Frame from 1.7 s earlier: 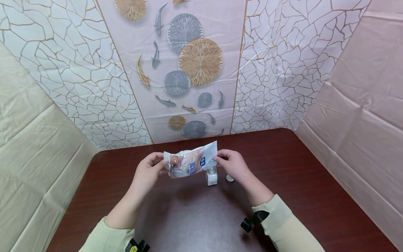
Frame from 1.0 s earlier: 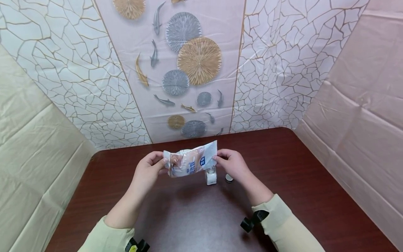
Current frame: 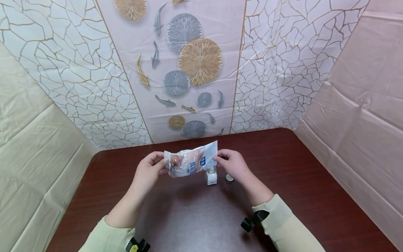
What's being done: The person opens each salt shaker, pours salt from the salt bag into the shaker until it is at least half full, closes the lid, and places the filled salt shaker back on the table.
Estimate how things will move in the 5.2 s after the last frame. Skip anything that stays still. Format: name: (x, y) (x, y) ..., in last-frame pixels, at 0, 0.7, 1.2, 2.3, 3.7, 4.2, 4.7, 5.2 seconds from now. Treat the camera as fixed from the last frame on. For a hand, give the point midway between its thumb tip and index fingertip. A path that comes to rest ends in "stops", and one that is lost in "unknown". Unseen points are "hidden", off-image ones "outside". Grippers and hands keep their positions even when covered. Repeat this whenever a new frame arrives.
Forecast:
white salt bag with blue print: (191, 160) (190, 162) (190, 162) (187, 162) (185, 164) (183, 167) (181, 168) (180, 170)
left hand: (173, 158) (172, 160) (171, 162) (168, 163) (165, 166) (165, 170) (166, 171) (165, 174)
right hand: (217, 157) (217, 157) (216, 157) (215, 156) (210, 155) (205, 157) (200, 157) (195, 158)

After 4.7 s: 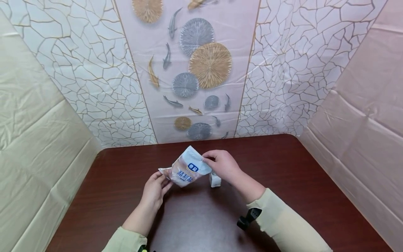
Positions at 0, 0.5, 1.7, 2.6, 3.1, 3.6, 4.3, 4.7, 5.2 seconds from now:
white salt bag with blue print: (187, 169) (186, 170) (181, 172) (176, 175) (175, 176) stops
right hand: (206, 159) (202, 159) (189, 159) (181, 159) (183, 161) (187, 168) stops

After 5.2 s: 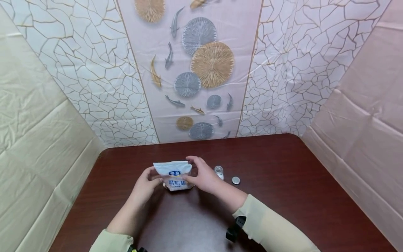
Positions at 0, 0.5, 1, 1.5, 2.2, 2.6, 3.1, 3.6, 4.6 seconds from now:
left hand: (166, 172) (158, 172) (162, 179) (191, 188) (212, 181) (217, 175) (221, 173) stops
right hand: (188, 166) (197, 167) (218, 169) (236, 172) (240, 177) (240, 177) (240, 177) (238, 176) (238, 180)

